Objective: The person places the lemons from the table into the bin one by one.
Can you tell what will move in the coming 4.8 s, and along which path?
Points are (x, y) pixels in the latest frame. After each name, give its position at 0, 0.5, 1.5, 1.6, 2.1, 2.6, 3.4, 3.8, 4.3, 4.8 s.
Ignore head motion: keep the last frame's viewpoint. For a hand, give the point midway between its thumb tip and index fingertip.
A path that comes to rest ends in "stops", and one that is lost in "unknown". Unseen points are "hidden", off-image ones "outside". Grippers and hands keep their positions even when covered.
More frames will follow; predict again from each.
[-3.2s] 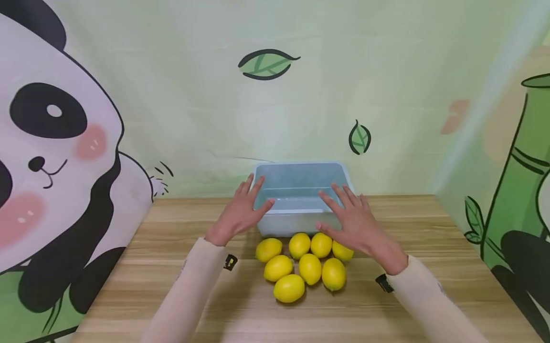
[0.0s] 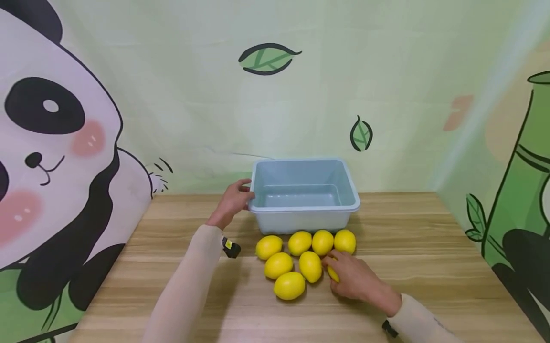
yellow lemon: (334, 272) (339, 263) (344, 221) (344, 215) (339, 198) (332, 182) (326, 165) (322, 159) (317, 157) (316, 161)
right hand: (321, 265) (324, 256) (327, 217) (327, 213) (323, 198) (317, 183) (314, 169) (311, 166) (307, 164) (308, 168)

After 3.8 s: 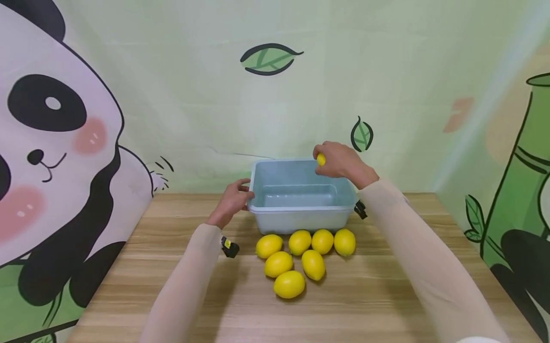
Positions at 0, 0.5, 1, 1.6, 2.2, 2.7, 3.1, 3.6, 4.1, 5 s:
yellow lemon: (322, 159) (317, 157) (316, 161) (325, 170) (322, 197) stops
right hand: (311, 166) (307, 164) (308, 168) (310, 174) (310, 176) (309, 173) (309, 171) (308, 173) (307, 183) (305, 218)

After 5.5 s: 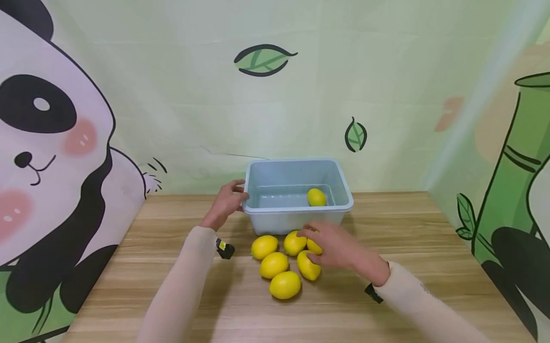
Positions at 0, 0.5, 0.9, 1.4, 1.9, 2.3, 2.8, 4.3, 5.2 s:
yellow lemon: (308, 265) (308, 265) (309, 266) (310, 267) (310, 267) (310, 267) (310, 269) (316, 245) (318, 208)
right hand: (298, 240) (299, 258) (298, 260) (298, 262) (300, 263) (300, 262) (299, 266) (302, 240) (301, 205)

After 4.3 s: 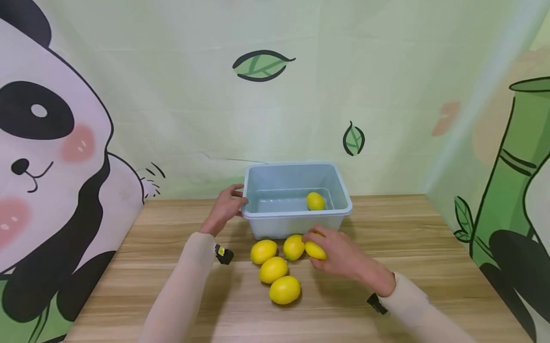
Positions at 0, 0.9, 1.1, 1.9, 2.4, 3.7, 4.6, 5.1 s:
yellow lemon: (315, 250) (317, 212) (314, 201) (308, 170) (304, 161) (301, 169) (272, 212) (272, 212)
right hand: (302, 244) (301, 210) (300, 200) (295, 171) (293, 164) (291, 174) (291, 182) (290, 177)

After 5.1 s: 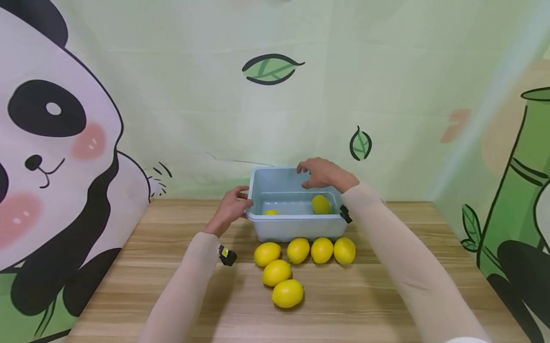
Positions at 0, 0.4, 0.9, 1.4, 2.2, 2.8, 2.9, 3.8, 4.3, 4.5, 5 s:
yellow lemon: (344, 251) (344, 251) (344, 251) (344, 251) (344, 251) (344, 251) (344, 251) (344, 251) (345, 255) (346, 256) (343, 262)
right hand: (295, 180) (297, 179) (299, 185) (307, 191) (323, 213) (331, 235) (332, 239) (330, 244) (329, 250) (330, 253) (327, 257)

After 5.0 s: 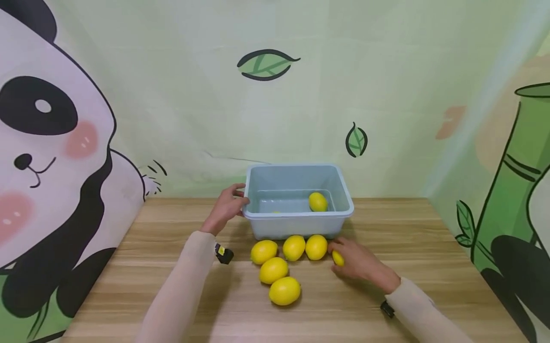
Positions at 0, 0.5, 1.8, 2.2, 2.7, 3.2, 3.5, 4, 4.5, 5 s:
yellow lemon: (339, 257) (341, 251) (338, 217) (334, 198) (325, 182) (310, 173) (307, 172) (303, 169) (299, 169) (300, 175)
right hand: (324, 253) (325, 247) (321, 213) (317, 196) (309, 181) (298, 175) (295, 174) (293, 173) (289, 174) (289, 178)

